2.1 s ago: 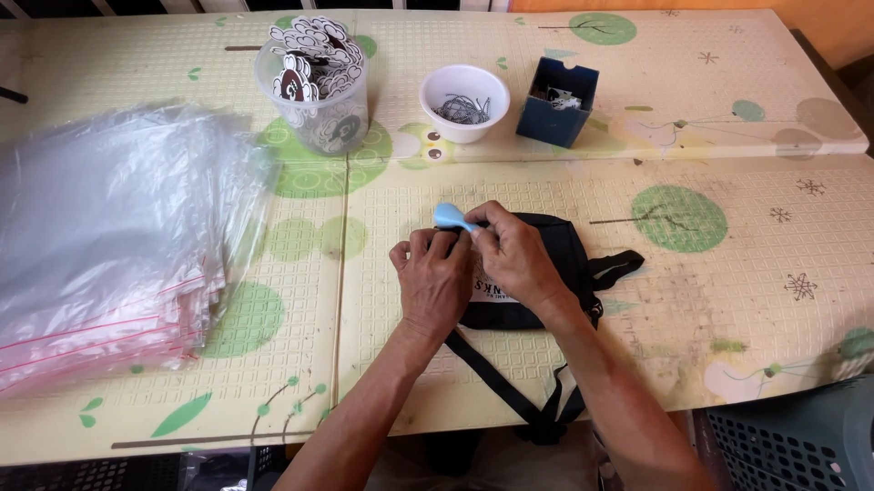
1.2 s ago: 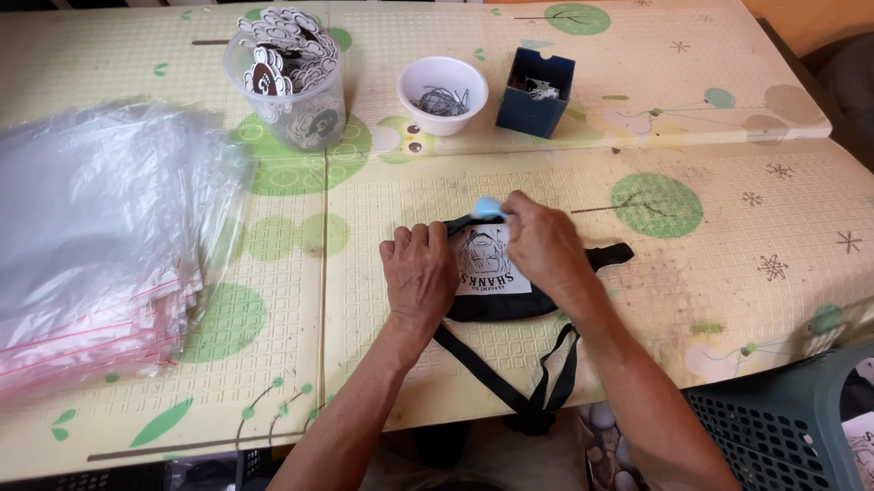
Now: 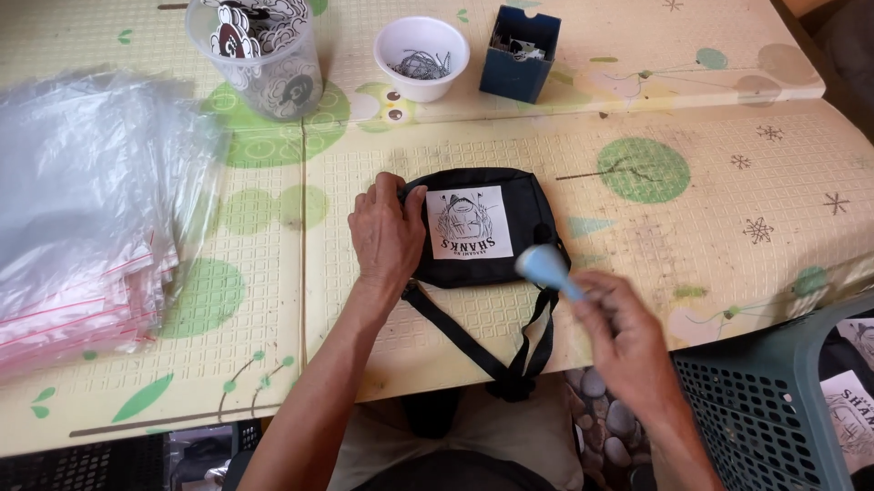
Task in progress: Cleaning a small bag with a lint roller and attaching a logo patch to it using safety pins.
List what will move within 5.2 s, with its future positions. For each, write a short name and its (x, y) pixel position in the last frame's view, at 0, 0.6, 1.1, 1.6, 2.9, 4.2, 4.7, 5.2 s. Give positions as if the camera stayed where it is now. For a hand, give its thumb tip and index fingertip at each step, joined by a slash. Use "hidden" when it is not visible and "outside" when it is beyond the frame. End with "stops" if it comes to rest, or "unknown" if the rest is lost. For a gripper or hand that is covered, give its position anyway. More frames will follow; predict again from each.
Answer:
light blue cleaning brush: (568, 288) (622, 211) (627, 214) (627, 214) (627, 214) (634, 228) (386, 272) (400, 277)
left hand: (419, 189)/(402, 194) (454, 263)/(452, 264) (455, 231)/(452, 239) (449, 225)/(443, 234) (451, 237)/(439, 243) (376, 284)/(374, 266) (350, 273)/(365, 286) (372, 306)/(353, 267)
right hand: (579, 311)/(574, 280) (625, 224)/(624, 217) (416, 276)/(420, 273) (389, 265)/(406, 260) (452, 301)/(459, 303) (637, 245)/(645, 225) (398, 290)/(377, 266) (416, 297)/(391, 275)

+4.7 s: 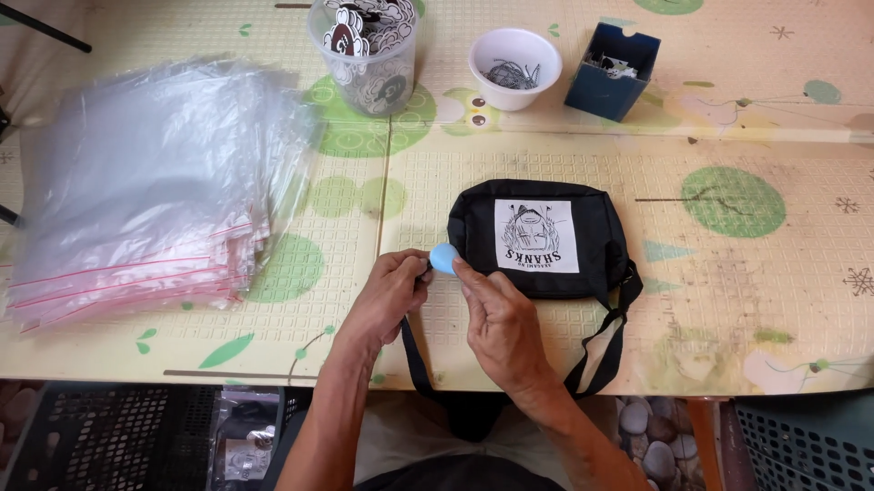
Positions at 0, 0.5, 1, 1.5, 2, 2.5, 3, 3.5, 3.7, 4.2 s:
light blue cleaning brush: (456, 269) (471, 275) (465, 265) (457, 284) (469, 279) (473, 273) (467, 296) (586, 330) (691, 327) (689, 317)
left hand: (424, 264)/(436, 279) (441, 299)/(426, 260) (436, 290)/(426, 266) (439, 295)/(430, 289) (440, 293)/(438, 298) (443, 297)/(435, 295) (427, 291)/(405, 275) (471, 277)/(462, 261) (602, 319)/(577, 307) (620, 328)/(637, 276)
right hand: (468, 287)/(452, 262) (488, 296)/(467, 271) (481, 284)/(459, 262) (475, 298)/(450, 282) (481, 293)/(466, 278) (486, 280)/(463, 262) (483, 319)/(469, 288) (596, 361)/(584, 314) (699, 348)/(697, 314) (698, 337)/(693, 305)

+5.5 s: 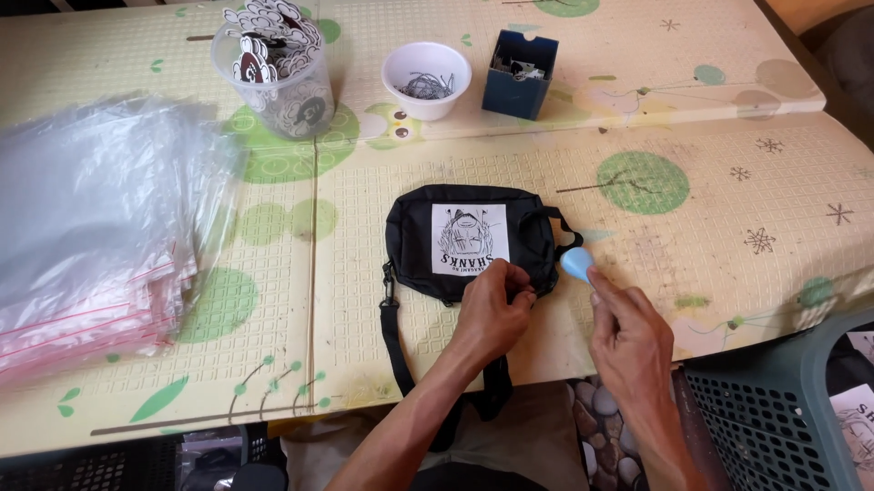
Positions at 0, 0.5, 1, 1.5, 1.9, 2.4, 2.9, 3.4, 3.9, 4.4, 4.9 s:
light blue cleaning brush: (587, 274) (571, 291) (614, 304) (581, 295) (573, 290) (590, 289) (618, 282) (598, 286) (674, 266) (709, 226) (704, 226)
left hand: (526, 294)/(525, 287) (526, 289)/(522, 284) (523, 316)/(545, 294) (547, 259)/(533, 273) (548, 253)/(531, 270) (546, 251)/(525, 267) (547, 251)/(555, 285) (519, 287)/(527, 270) (523, 253)/(527, 246) (503, 276)/(503, 249) (469, 273)/(471, 275)
right hand: (597, 299)/(591, 269) (581, 324)/(579, 289) (614, 323)/(614, 295) (594, 324)/(583, 297) (578, 323)/(570, 288) (599, 313)/(593, 282) (623, 305)/(620, 272) (620, 318)/(601, 283) (673, 280)/(686, 249) (705, 249)/(707, 222) (603, 293)/(614, 287)

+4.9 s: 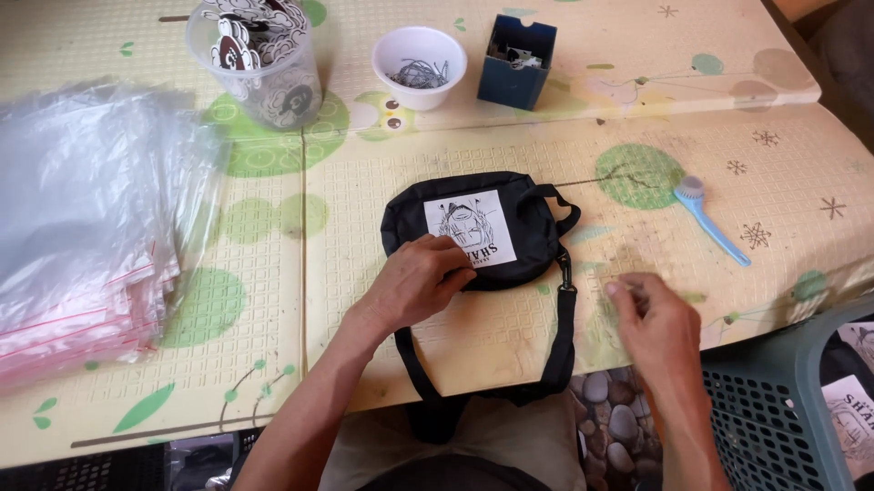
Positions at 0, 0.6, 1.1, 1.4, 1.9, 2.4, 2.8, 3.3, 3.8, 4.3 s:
left hand: (469, 273)/(470, 274) (466, 269)/(450, 280) (465, 271)/(458, 272) (477, 273)/(469, 278) (472, 280)/(467, 281) (474, 284)/(468, 281) (471, 277)/(465, 276) (473, 277)/(467, 273) (474, 280)/(465, 275) (467, 273)/(463, 268)
right hand: (604, 291)/(614, 284) (465, 300)/(472, 291) (578, 319)/(592, 304) (521, 287)/(531, 284) (501, 299)/(501, 286) (540, 252)/(564, 222) (511, 320)/(543, 311) (521, 273)/(520, 277) (502, 279)/(512, 281) (497, 274)/(499, 274)

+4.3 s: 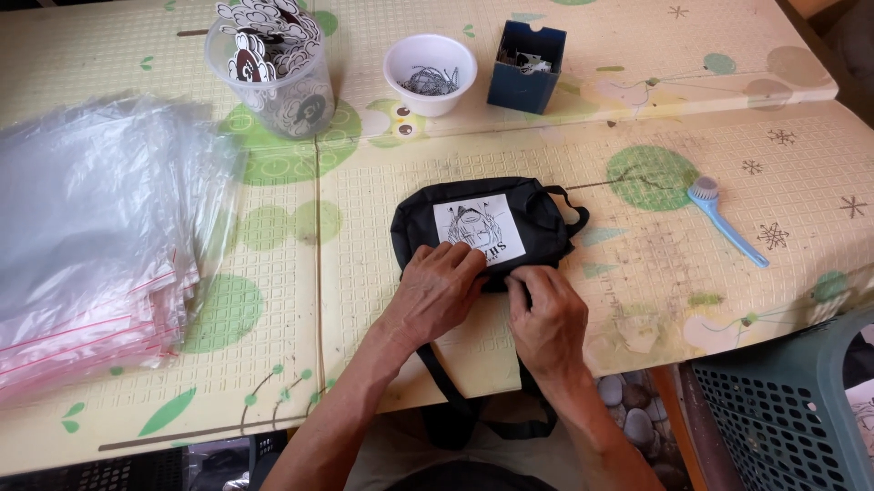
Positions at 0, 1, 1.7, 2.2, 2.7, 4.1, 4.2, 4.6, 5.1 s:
small black shoulder bag with white logo patch: (479, 232) (454, 211) (452, 224) (453, 223) (448, 220) (443, 216) (446, 215) (449, 218) (447, 224)
left hand: (480, 278)/(477, 273) (470, 259)/(465, 254) (472, 266)/(466, 269) (472, 267)/(464, 265) (460, 257)/(459, 254) (458, 260)/(460, 255) (460, 263)/(464, 252) (448, 268)/(465, 262) (452, 267)/(455, 261)
right hand: (511, 279)/(512, 279) (509, 258)/(516, 249) (524, 208)/(528, 171) (498, 276)/(510, 273) (503, 243)/(523, 236) (517, 240)/(555, 216) (502, 264)/(534, 252) (522, 239)/(529, 231) (510, 252)/(526, 207)

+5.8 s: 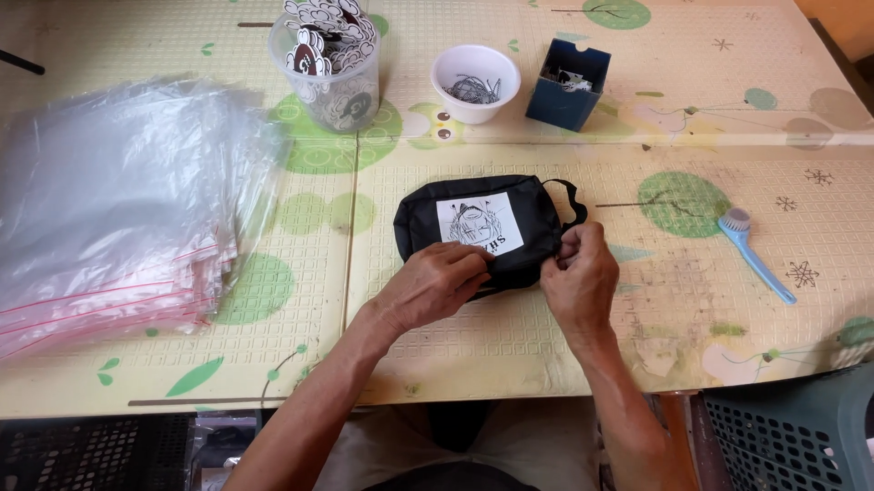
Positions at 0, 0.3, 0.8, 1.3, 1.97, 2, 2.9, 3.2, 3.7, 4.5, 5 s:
left hand: (489, 275)/(486, 275) (492, 276)/(489, 271) (490, 245)/(486, 271) (488, 259)/(489, 270) (516, 271)/(519, 262) (516, 271)/(519, 262) (512, 274)/(516, 269) (515, 282)/(520, 281) (509, 273)/(509, 270) (511, 288)/(510, 285) (510, 275)/(505, 282)
right hand: (556, 257)/(569, 244) (555, 253)/(570, 241) (475, 294)/(493, 297) (485, 292)/(497, 297) (549, 271)/(560, 266) (551, 267)/(562, 262) (548, 263)/(553, 208) (544, 240)/(556, 216) (544, 280)/(544, 272) (563, 280)/(559, 277) (531, 290)/(541, 291)

